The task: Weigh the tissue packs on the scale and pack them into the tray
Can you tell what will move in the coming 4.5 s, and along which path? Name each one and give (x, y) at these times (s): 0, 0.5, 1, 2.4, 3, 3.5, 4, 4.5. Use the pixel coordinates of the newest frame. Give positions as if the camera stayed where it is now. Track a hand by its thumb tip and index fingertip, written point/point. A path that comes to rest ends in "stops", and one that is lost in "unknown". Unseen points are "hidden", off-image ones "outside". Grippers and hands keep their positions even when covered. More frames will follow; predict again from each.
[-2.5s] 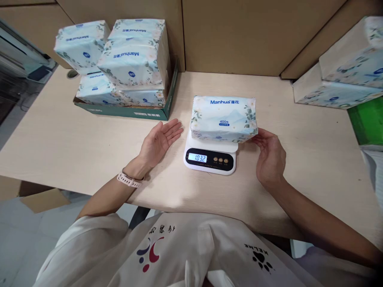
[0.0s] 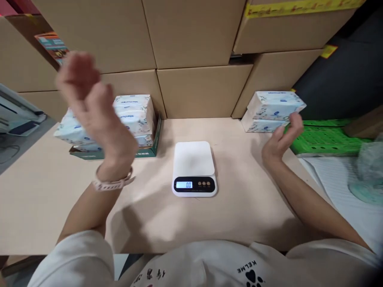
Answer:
floral Manhua tissue pack: (275, 105) (249, 110) (212, 117) (197, 147) stops

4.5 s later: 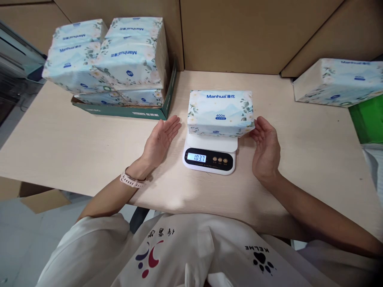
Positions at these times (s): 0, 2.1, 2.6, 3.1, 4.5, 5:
floral Manhua tissue pack: (339, 81) (339, 81) (347, 78) (275, 64) (216, 120) (216, 120)
left hand: (161, 115)/(179, 114) outside (373, 45)/(338, 57) unknown
right hand: (270, 129)/(256, 117) (363, 65)/(375, 47) unknown

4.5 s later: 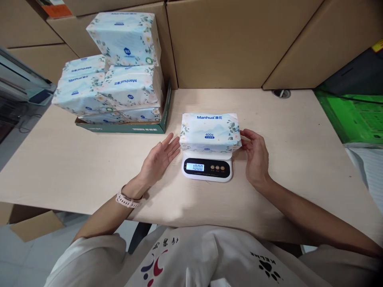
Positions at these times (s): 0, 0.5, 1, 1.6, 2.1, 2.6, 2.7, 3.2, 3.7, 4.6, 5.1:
white digital scale: (207, 162) (207, 162) (207, 162) (207, 162) (207, 162) (217, 138) (217, 135) (216, 142) stops
floral Manhua tissue pack: (210, 132) (210, 132) (208, 131) (105, 48) (114, 65) (114, 65) (114, 65) (114, 65) (217, 80) (221, 114) (221, 114)
left hand: (163, 140)/(174, 132) (161, 140)/(176, 132) (178, 150)/(186, 127) (64, 48)/(82, 43) (158, 135)/(159, 112) (202, 116)/(193, 112) (203, 113)/(194, 109) unknown
right hand: (256, 138)/(243, 131) (260, 139)/(244, 135) (238, 146)/(231, 132) (130, 64)/(131, 41) (236, 105)/(227, 90) (243, 116)/(235, 111) (243, 112)/(236, 108) unknown

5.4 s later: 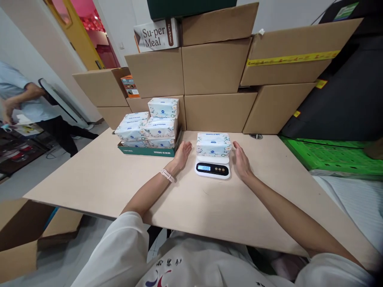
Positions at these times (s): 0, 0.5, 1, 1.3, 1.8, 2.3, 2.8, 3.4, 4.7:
floral Manhua tissue pack: (214, 143) (214, 143) (214, 143) (214, 143) (214, 143) (214, 143) (214, 143) (214, 143) (254, 138)
right hand: (236, 147)/(233, 141) (237, 147)/(232, 141) (237, 147)/(232, 141) (237, 147)/(231, 142) (237, 147)/(231, 143) (237, 148)/(230, 143) (237, 148)/(230, 144) (237, 148)/(230, 144) (268, 137)/(271, 136)

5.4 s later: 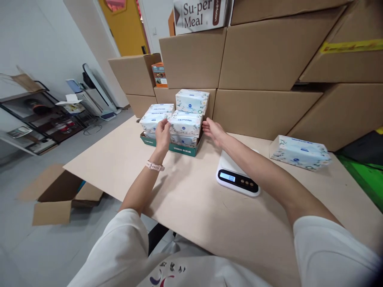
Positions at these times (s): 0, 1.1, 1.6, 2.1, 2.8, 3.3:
floral Manhua tissue pack: (186, 124) (246, 150) stops
left hand: (169, 123)/(168, 120) (233, 149)/(239, 142) (207, 146)/(211, 146) stops
right hand: (205, 116)/(201, 123) (280, 144)/(261, 151) (293, 162)/(275, 164) (291, 161)/(272, 164) stops

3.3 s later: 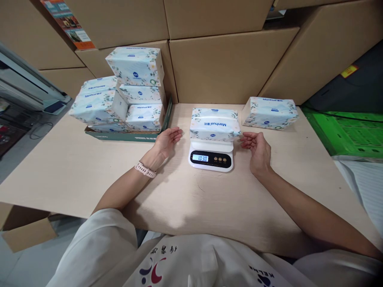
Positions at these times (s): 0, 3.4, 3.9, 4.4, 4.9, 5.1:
floral Manhua tissue pack: (135, 66) (135, 66) (182, 83) (217, 122) stops
left hand: (175, 129)/(178, 128) (98, 45)/(107, 47) (151, 78)/(163, 75) (200, 119)/(198, 109) (178, 122)/(182, 124) (180, 124)/(183, 124)
right hand: (262, 129)/(243, 135) (166, 50)/(161, 71) (220, 72)/(198, 71) (251, 120)/(233, 116) (260, 133)/(247, 129) (258, 132)/(245, 130)

